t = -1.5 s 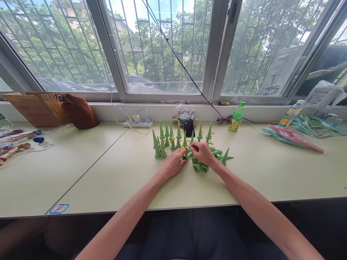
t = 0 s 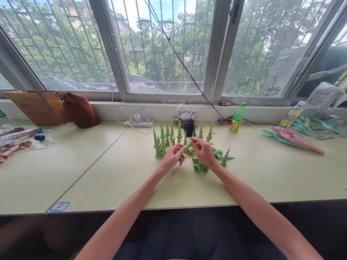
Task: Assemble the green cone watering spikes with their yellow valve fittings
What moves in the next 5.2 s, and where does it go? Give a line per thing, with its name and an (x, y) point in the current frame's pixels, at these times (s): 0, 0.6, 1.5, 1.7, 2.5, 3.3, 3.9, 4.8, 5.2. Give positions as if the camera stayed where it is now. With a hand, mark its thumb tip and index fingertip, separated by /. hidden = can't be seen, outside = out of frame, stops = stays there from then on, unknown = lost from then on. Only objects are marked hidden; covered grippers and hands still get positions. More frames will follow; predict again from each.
green cone watering spike: (187, 147) (179, 136) (177, 134) (178, 135) (179, 135) (179, 135) (180, 135) (182, 139) (184, 140)
yellow valve fitting: hidden hidden hidden hidden hidden hidden (179, 157) (186, 146) (185, 146)
left hand: (188, 147)/(187, 149) (179, 141)/(178, 141) (176, 141)/(176, 140) (176, 142)/(176, 140) (178, 142)/(177, 141) (179, 142)/(178, 141) (179, 142)/(178, 142) (182, 144)/(181, 146) (183, 144)/(182, 148)
right hand: (192, 142)/(189, 140) (186, 150)/(185, 149) (176, 163)/(175, 164) (177, 163)/(176, 165) (182, 161)/(179, 164) (182, 162)/(178, 163) (182, 162)/(179, 163) (187, 146)/(186, 148) (188, 145)/(185, 146)

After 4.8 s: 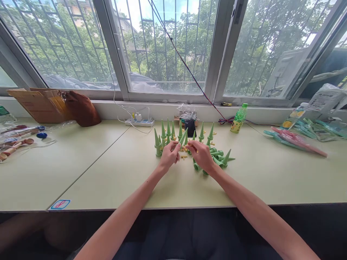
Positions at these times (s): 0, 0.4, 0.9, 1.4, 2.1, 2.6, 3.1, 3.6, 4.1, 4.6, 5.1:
left hand: (183, 144)/(181, 146) (184, 144)/(183, 148) (185, 145)/(183, 148) (186, 146)/(183, 148) (186, 148)/(182, 146) (188, 151)/(183, 146) (188, 149)/(182, 146) (187, 147)/(183, 147) (186, 147)/(183, 147) (187, 148)/(183, 146) (187, 150)/(185, 146)
right hand: (187, 146)/(187, 148) (189, 145)/(185, 146) (188, 146)/(186, 147) (187, 147)/(185, 149) (188, 147)/(186, 149) (189, 146)/(188, 149) (188, 145)/(190, 148) (188, 145)/(188, 144) (187, 146)/(187, 145) (186, 146)/(190, 149) (188, 143)/(195, 152)

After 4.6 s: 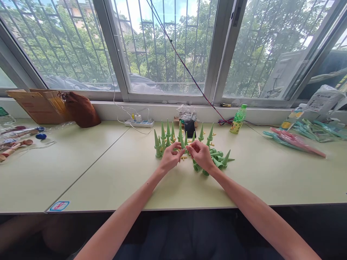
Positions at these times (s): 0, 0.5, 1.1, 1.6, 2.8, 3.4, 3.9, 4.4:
green cone watering spike: (183, 144) (184, 144) (184, 145) (186, 144) (186, 149) (185, 149) (185, 147) (186, 150)
left hand: (187, 149)/(183, 147) (187, 151)/(185, 147) (186, 150)/(184, 149) (186, 148)/(183, 147) (189, 152)/(186, 147) (188, 151)/(187, 147) (181, 143)/(182, 160) (185, 145)/(187, 159)
right hand: (186, 146)/(190, 150) (188, 144)/(195, 153) (189, 143)/(193, 154) (192, 142)/(193, 150) (189, 145)/(193, 153) stops

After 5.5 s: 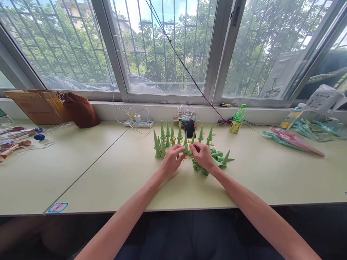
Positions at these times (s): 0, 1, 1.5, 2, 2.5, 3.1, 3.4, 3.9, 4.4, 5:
left hand: (187, 154)/(189, 152) (187, 148)/(187, 160) (190, 153)/(184, 158) (190, 154)/(187, 156) (190, 153)/(187, 151) (186, 146)/(188, 158) (190, 152)/(185, 159) (190, 156)/(188, 155) (187, 154)/(189, 153) (187, 151)/(188, 151)

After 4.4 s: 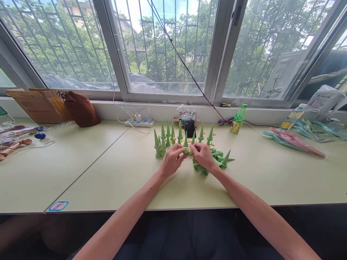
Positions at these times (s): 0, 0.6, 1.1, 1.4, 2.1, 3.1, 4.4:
left hand: (188, 154)/(189, 152) (187, 151)/(188, 150) (189, 154)/(182, 158) (188, 154)/(180, 158) (188, 155)/(190, 154) (189, 155)/(187, 157) (190, 155)/(181, 159)

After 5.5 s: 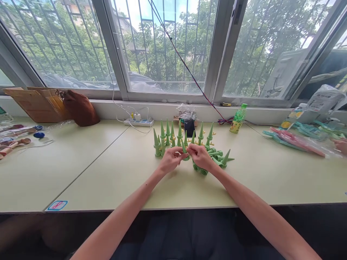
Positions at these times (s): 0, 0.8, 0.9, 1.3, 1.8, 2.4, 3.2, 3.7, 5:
green cone watering spike: (185, 152) (186, 152) (186, 152) (185, 152) (185, 154) (183, 147) stops
left hand: (190, 154)/(182, 159) (190, 156)/(186, 158) (190, 155)/(188, 157) (190, 155)/(183, 160) (191, 155)/(184, 161) (187, 147)/(185, 152) (187, 150)/(186, 156) (188, 151)/(186, 157) (188, 148)/(187, 156)
right hand: (188, 150)/(193, 155) (189, 149)/(194, 155) (189, 149)/(194, 154) (187, 150)/(194, 156) (187, 150)/(193, 156) (187, 146)/(191, 153) (183, 153)/(189, 157) stops

